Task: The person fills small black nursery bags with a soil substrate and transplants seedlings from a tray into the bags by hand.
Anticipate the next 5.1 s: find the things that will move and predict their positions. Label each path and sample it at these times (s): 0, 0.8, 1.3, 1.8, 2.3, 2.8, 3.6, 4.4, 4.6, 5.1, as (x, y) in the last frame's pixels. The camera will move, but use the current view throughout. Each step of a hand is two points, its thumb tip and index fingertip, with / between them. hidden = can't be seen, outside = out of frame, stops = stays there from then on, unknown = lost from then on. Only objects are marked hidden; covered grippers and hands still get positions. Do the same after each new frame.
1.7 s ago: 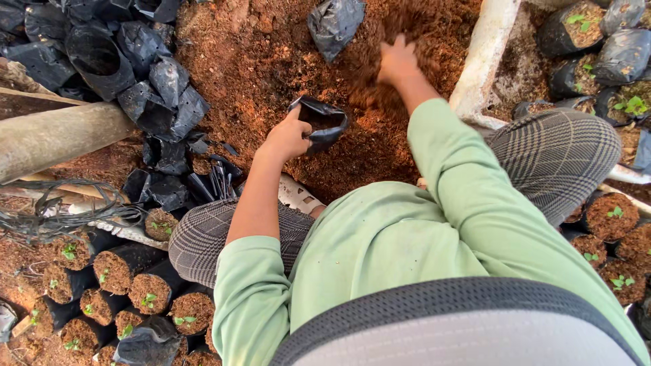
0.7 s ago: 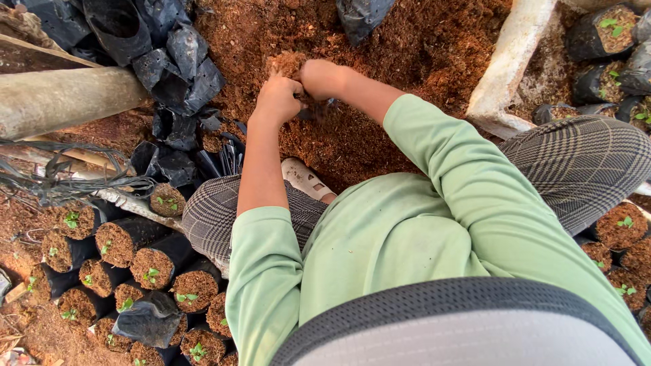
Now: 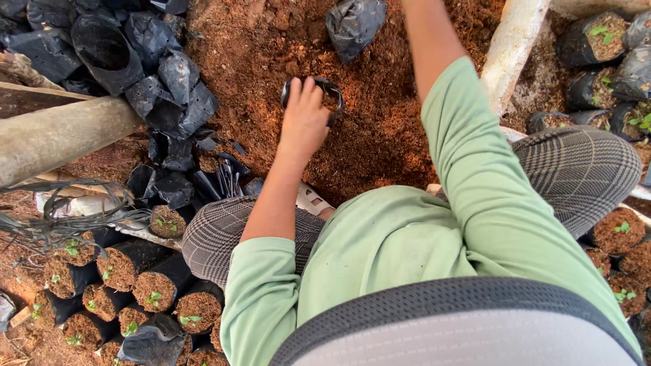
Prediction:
black nursery bag: (315, 100) (316, 105) (319, 112) (311, 97) (325, 108) (317, 114) (317, 102) (326, 110) (322, 109) (316, 112)
left hand: (321, 123)/(318, 118) (296, 108)/(301, 98) (300, 109)/(294, 74) (325, 126)/(316, 110) (303, 109)/(307, 94) (296, 113)/(294, 86) (336, 128)/(346, 97) (310, 119)/(311, 115) (316, 132)/(315, 127) (311, 141)/(306, 116)
right hand: (340, 27)/(330, 16) (355, 87)/(353, 76) (311, 100)/(312, 89) (345, 94)/(347, 82) (356, 104)/(350, 83) (323, 96)/(314, 86) (363, 133)/(357, 112) (331, 74)/(330, 68) (311, 108)/(300, 82) (367, 74)/(370, 45)

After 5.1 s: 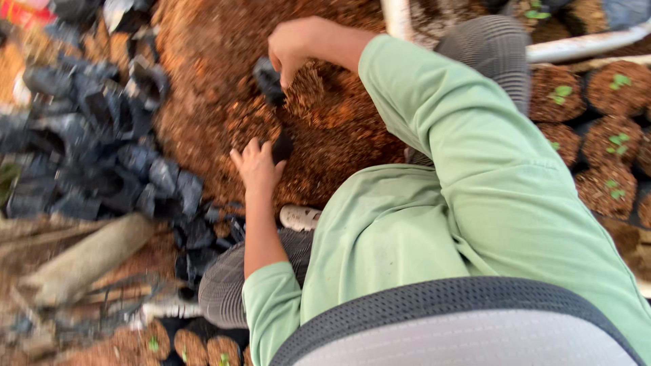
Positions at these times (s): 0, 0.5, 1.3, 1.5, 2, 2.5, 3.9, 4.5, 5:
green seedling with soil plug: hidden (558, 30) (539, 25) outside (341, 1) (276, 110) (276, 110) (284, 87) (308, 76)
small gray-black seedling bag: hidden (548, 37) (533, 36) outside (342, 17) (278, 122) (279, 126) (279, 111) (291, 109)
left hand: (281, 164)/(267, 146) (276, 161)/(267, 147) (219, 150)/(214, 146) (238, 148)/(217, 123) outside/(285, 268) (303, 126)/(260, 110) (302, 129)/(262, 114) (276, 125)/(279, 121) (280, 124)/(279, 129)
right hand: (287, 90)/(281, 67) (566, 6)/(576, 3) (562, 26)/(570, 28) outside outside (283, 90)/(289, 87) (290, 133)/(282, 106) (288, 113)/(280, 89) (308, 97)/(302, 86)

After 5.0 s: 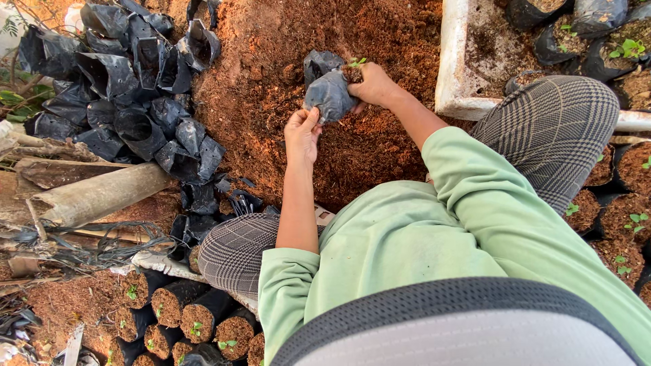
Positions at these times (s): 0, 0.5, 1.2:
green seedling with soil plug: (354, 70) (367, 68) (300, 114)
small gray-black seedling bag: (330, 98) (339, 116) (233, 145)
left hand: (316, 108)/(313, 113) (340, 120)/(328, 125) (296, 128)/(283, 113)
right hand: (350, 89)/(345, 78) (361, 82)/(378, 63) (311, 131)/(290, 101)

